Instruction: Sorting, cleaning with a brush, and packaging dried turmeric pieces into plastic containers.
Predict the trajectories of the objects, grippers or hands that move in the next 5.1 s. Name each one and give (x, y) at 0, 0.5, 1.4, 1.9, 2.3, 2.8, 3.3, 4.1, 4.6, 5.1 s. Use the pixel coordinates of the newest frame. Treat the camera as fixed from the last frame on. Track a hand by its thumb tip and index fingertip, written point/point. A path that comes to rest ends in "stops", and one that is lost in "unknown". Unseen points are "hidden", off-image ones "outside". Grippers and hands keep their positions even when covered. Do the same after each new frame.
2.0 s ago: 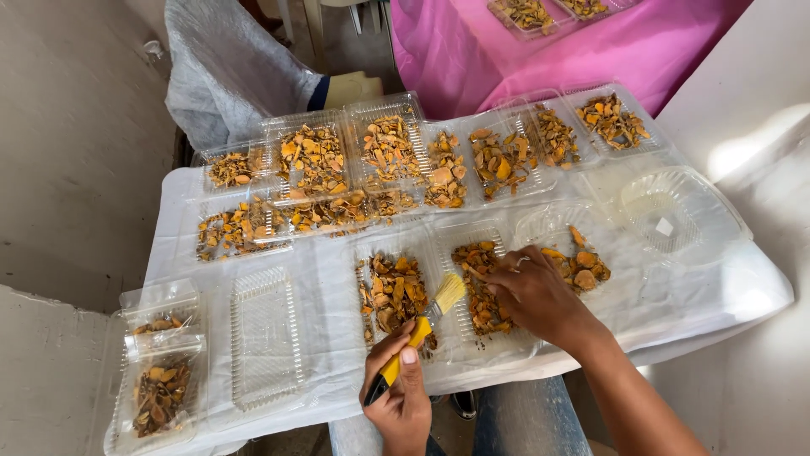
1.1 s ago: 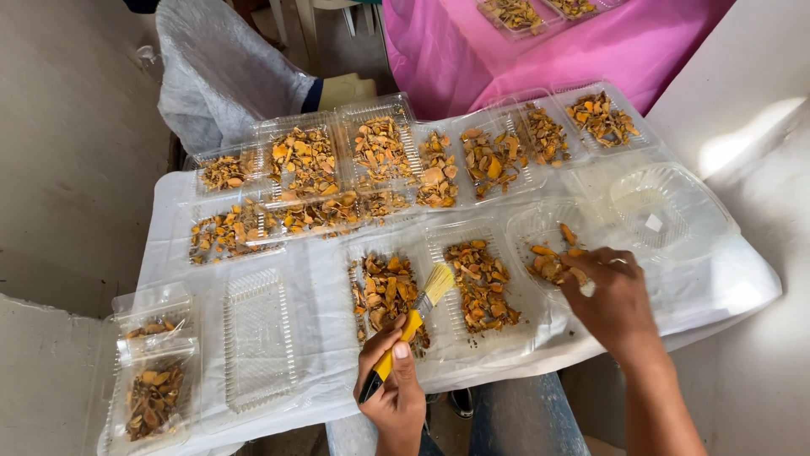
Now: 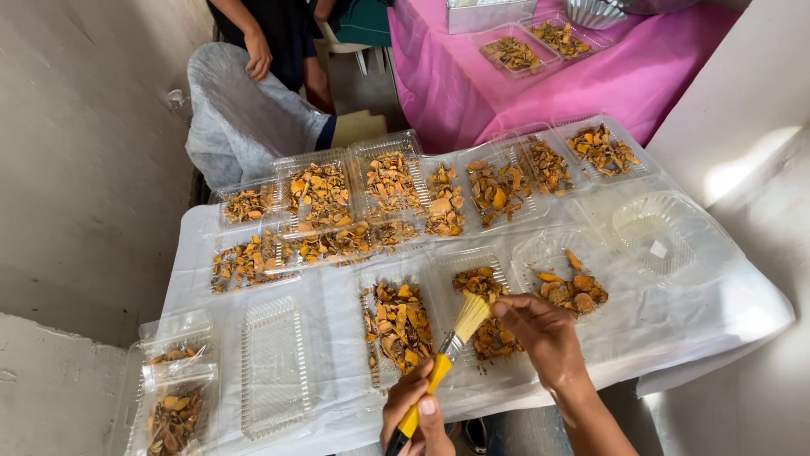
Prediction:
yellow-handled paintbrush: (440, 367) (450, 365) (405, 373) (448, 362) (455, 368) (425, 365) (441, 364) (428, 361) (416, 364) (444, 364)
dried turmeric piece: (492, 299) (526, 289) hidden hidden hidden hidden hidden hidden hidden hidden
dried turmeric piece: hidden hidden hidden hidden hidden hidden (491, 303) (576, 284) hidden hidden
left hand: (432, 396)/(431, 380) (445, 383)/(443, 368) (397, 396)/(395, 382) (444, 400)/(438, 377) (452, 389)/(450, 372) (423, 388)/(417, 370) (441, 396)/(433, 377) (430, 383)/(424, 367) (414, 389)/(410, 371) (440, 393)/(435, 374)
right hand: (499, 311)/(493, 303) (535, 304)/(529, 298) (490, 286)/(476, 280) (485, 314)/(483, 308) (510, 306)/(508, 298) (513, 308)/(513, 302) (496, 318)/(493, 309) (584, 295)/(574, 282) (518, 296)/(507, 296) (494, 312)/(495, 307)

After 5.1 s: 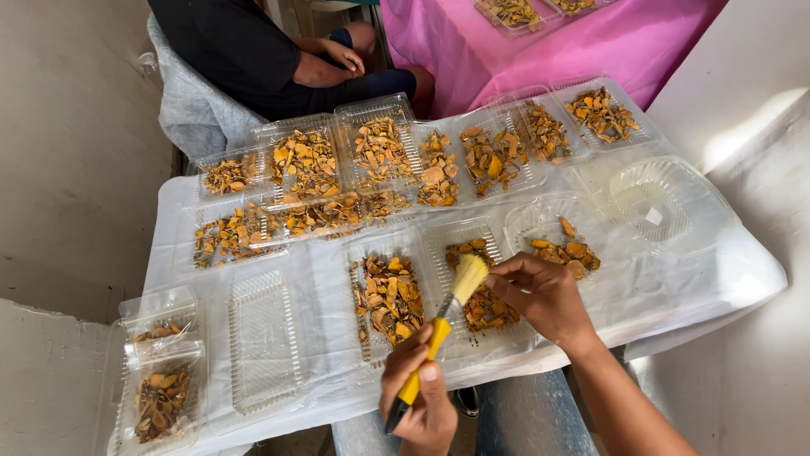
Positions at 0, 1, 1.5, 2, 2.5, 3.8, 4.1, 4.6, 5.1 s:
yellow-handled paintbrush: (438, 334) (458, 337) (445, 331) (408, 333) (407, 331) (437, 328) (424, 325) (393, 334) (407, 332)
dried turmeric piece: (487, 272) (486, 266) (563, 230) hidden hidden hidden hidden hidden hidden
dried turmeric piece: hidden hidden hidden hidden hidden (510, 261) (570, 245) hidden hidden
left hand: (433, 364)/(428, 345) (452, 361)/(451, 343) (443, 355)/(441, 336) (405, 358)/(398, 342) (405, 355)/(400, 339) (437, 343)/(435, 328) (422, 349)/(417, 333) (388, 362)/(381, 345) (403, 360)/(398, 343)
right hand: (489, 282)/(490, 277) (490, 276)/(488, 270) (565, 247)/(563, 251) (510, 251)/(508, 241) (501, 247)/(487, 244) (521, 273)/(522, 266) (579, 250)/(577, 237) (472, 246)/(483, 256) (471, 262)/(469, 257)

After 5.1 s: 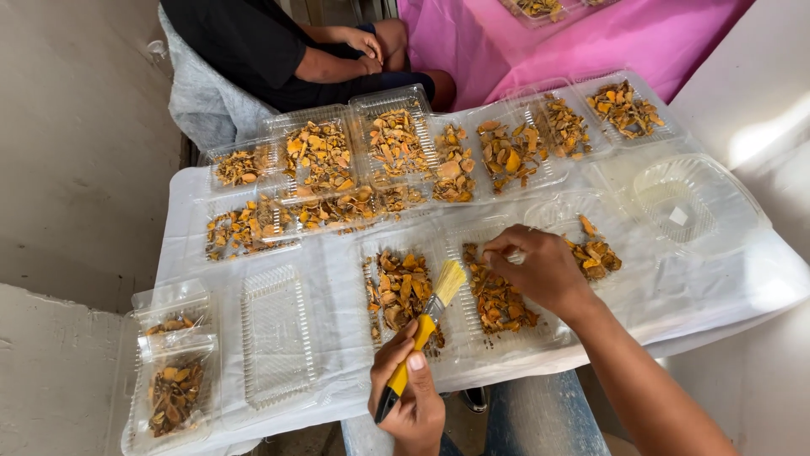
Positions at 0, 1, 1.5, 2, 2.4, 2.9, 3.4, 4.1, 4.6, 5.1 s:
yellow-handled paintbrush: (423, 332) (439, 326) (436, 327) (447, 329) (456, 333) (477, 336) (426, 333) (420, 334) (444, 331) (462, 322)
dried turmeric piece: (483, 260) (582, 248) hidden hidden hidden hidden hidden hidden hidden hidden
left hand: (419, 361)/(413, 343) (441, 349)/(436, 334) (436, 353)/(431, 337) (446, 360)/(441, 341) (454, 364)/(449, 345) (464, 354)/(466, 335) (421, 358)/(417, 340) (414, 359)/(411, 342) (441, 359)/(437, 341) (457, 342)/(454, 325)
right hand: (486, 260)/(485, 254) (584, 258)/(584, 246) (525, 265)/(510, 262) (499, 272)/(497, 267) (498, 281)/(501, 257) (516, 281)/(517, 267) (541, 248)/(536, 235) (494, 264)/(494, 253) (505, 272)/(502, 263) (510, 279)/(509, 270)

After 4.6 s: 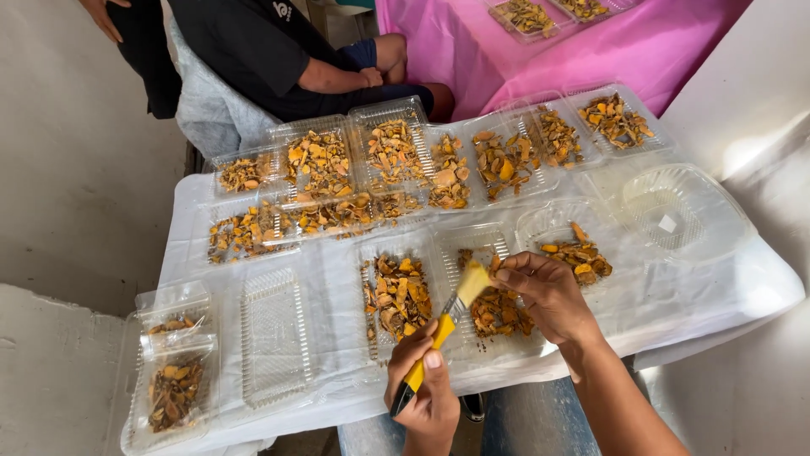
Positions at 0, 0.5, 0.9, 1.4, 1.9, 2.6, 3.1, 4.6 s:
yellow-handled paintbrush: (442, 331) (459, 323) (436, 320) (422, 327) (427, 326) (444, 337) (435, 326) (456, 313)
dried turmeric piece: (495, 266) (504, 271) (582, 267) hidden hidden hidden hidden hidden
dried turmeric piece: hidden hidden hidden hidden hidden (489, 272) (565, 250) hidden
left hand: (438, 358)/(434, 341) (453, 341)/(452, 326) (433, 338)/(430, 323) (414, 343)/(413, 330) (422, 346)/(418, 331) (445, 357)/(441, 344) (431, 342)/(427, 325) (448, 336)/(444, 319)
right hand: (502, 277)/(500, 269) (507, 284)/(507, 276) (592, 262)/(589, 248) (485, 290)/(490, 271) (489, 284)/(492, 281) (496, 293)/(489, 275) (574, 267)/(565, 247) (509, 272)/(503, 264)

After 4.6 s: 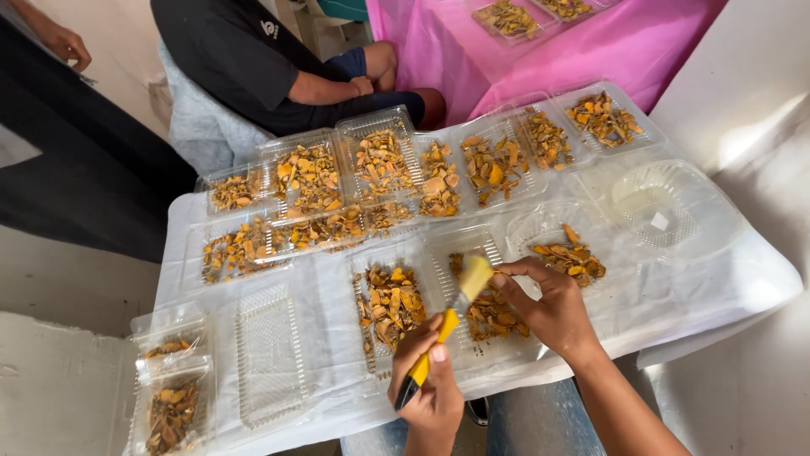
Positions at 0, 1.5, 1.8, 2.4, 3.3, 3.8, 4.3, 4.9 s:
yellow-handled paintbrush: (445, 326) (416, 340) (412, 341) (444, 335) (430, 331) (413, 339) (441, 335) (453, 336)
dried turmeric piece: hidden hidden hidden (497, 277) (568, 259) hidden hidden hidden
left hand: (438, 350)/(434, 333) (412, 364)/(407, 349) (411, 361)/(405, 347) (436, 358)/(433, 341) (420, 352)/(414, 336) (402, 359)/(398, 345) (431, 360)/(428, 344) (445, 355)/(447, 339)
right hand: (499, 280)/(493, 272) (492, 282)/(474, 268) (487, 281)/(468, 267) (502, 287)/(495, 278) (572, 273)/(565, 261) (485, 305)/(480, 298) (489, 294)/(482, 285) (495, 285)/(486, 281)

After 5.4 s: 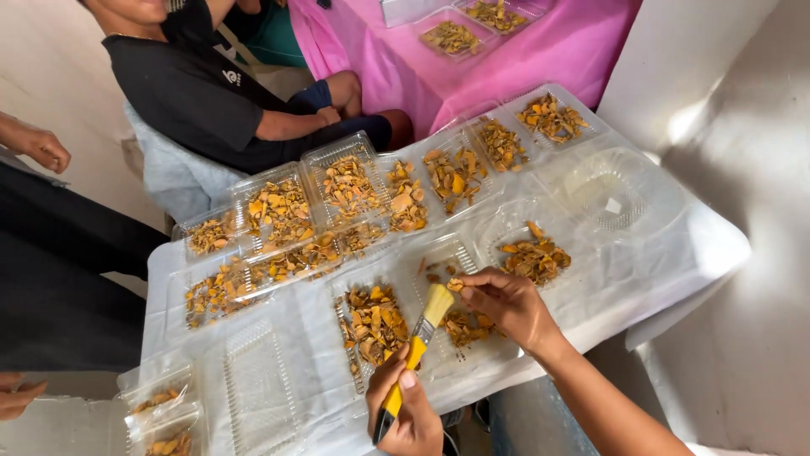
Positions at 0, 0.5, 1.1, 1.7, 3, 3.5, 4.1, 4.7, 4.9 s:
yellow-handled paintbrush: (414, 353) (431, 340) (435, 338) (403, 345) (407, 346) (418, 341) (427, 338) (425, 333) (413, 332)
dried turmeric piece: (456, 285) (458, 276) (474, 282) hidden hidden hidden hidden hidden hidden
dried turmeric piece: hidden hidden hidden hidden (464, 305) (465, 277) (478, 279) (466, 275) (460, 283)
left hand: (411, 375)/(405, 359) (423, 362)/(421, 349) (428, 364)/(424, 347) (398, 370)/(392, 356) (405, 360)/(402, 348) (406, 365)/(405, 351) (413, 364)/(411, 351) (416, 360)/(412, 344) (409, 354)/(406, 338)
right hand: (465, 294)/(456, 282) (462, 286)/(453, 271) (480, 293)/(471, 276) (508, 283)/(496, 267) (467, 304)/(461, 298) (468, 286)/(456, 290) (477, 288)/(463, 287) (468, 284)/(455, 273) (471, 284)/(456, 278)

